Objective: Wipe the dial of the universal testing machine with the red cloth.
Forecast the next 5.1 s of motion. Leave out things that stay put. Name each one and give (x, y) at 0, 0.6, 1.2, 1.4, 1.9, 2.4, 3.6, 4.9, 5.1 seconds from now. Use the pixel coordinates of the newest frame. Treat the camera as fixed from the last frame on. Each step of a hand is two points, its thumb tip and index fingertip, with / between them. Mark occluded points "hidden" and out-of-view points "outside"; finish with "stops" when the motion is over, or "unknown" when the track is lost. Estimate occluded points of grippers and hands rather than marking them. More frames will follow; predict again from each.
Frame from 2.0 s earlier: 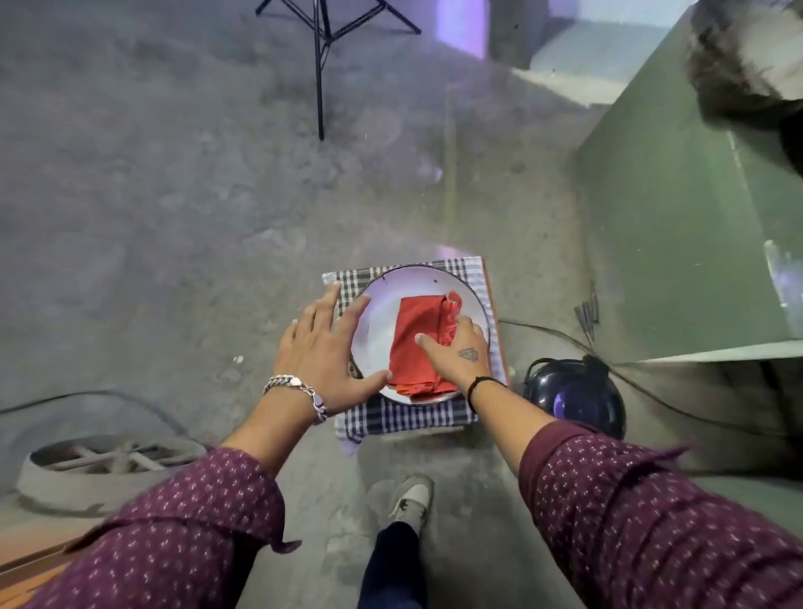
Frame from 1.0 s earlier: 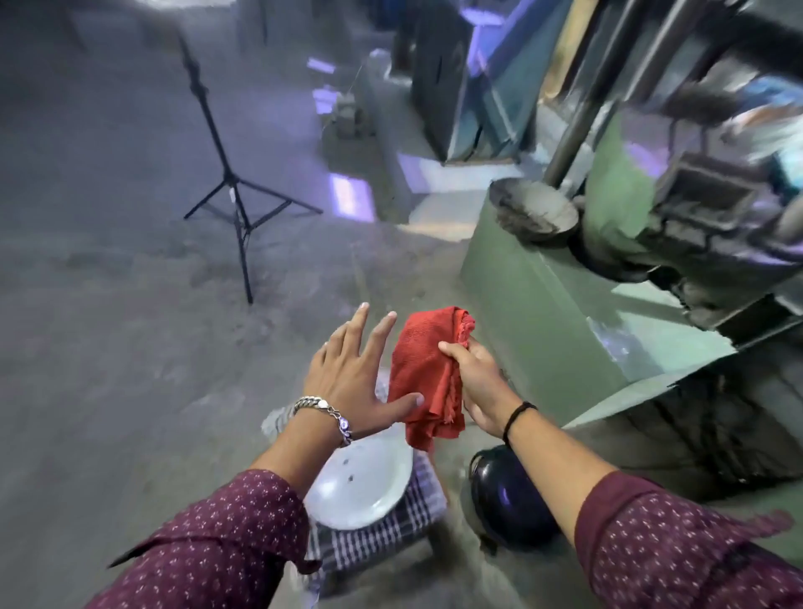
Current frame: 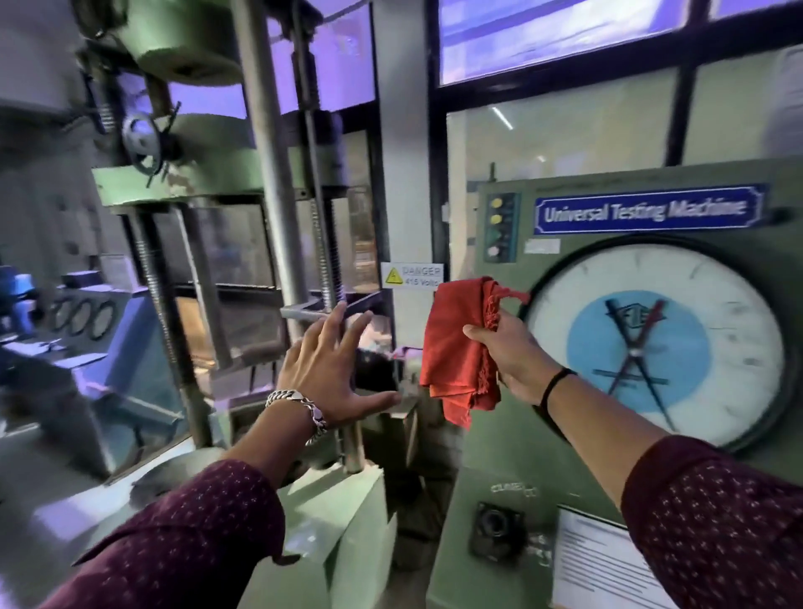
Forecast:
red cloth: (460, 347) (705, 347) (788, 303) (711, 321) (715, 346) (739, 360) (670, 313) (617, 300) (640, 292)
left hand: (407, 398)/(373, 305) (651, 359)/(608, 275) (624, 335)/(589, 282) (609, 344)/(580, 296) (592, 344)/(609, 281) (589, 355)/(608, 283) (603, 362)/(579, 292) (605, 357)/(556, 307) (609, 358)/(554, 309)
right hand: (463, 332)/(460, 314) (708, 332)/(705, 316) (790, 321)/(794, 298) (675, 331)/(690, 302) (664, 340)/(705, 323) (684, 335)/(730, 329) (633, 348)/(631, 312) (590, 341)/(584, 305) (601, 318)/(602, 284)

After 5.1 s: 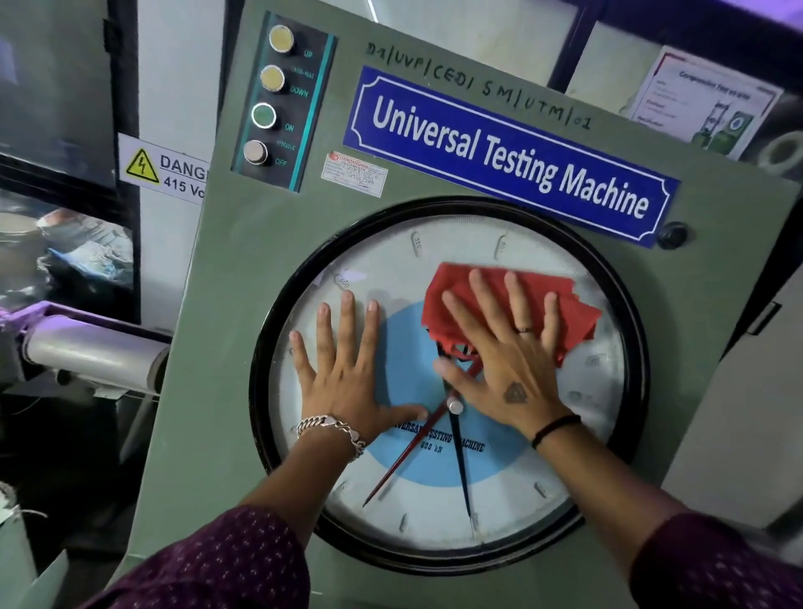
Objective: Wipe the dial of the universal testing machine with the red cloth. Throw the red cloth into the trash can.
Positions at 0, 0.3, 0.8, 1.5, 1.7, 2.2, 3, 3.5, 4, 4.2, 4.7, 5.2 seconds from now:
red cloth: (508, 313) (488, 321) (546, 357) (595, 347) (575, 394) (566, 373) outside hidden hidden hidden hidden hidden
left hand: (429, 412)/(365, 304) (427, 413)/(368, 306) (430, 427)/(377, 308) (418, 437)/(456, 297) (422, 435)/(460, 293) (455, 446)/(447, 277) unknown
right hand: (436, 343)/(454, 280) (424, 389)/(432, 316) (467, 402)/(494, 334) (482, 356)/(531, 301) (488, 425)/(508, 360) (552, 397)/(523, 343) outside unknown

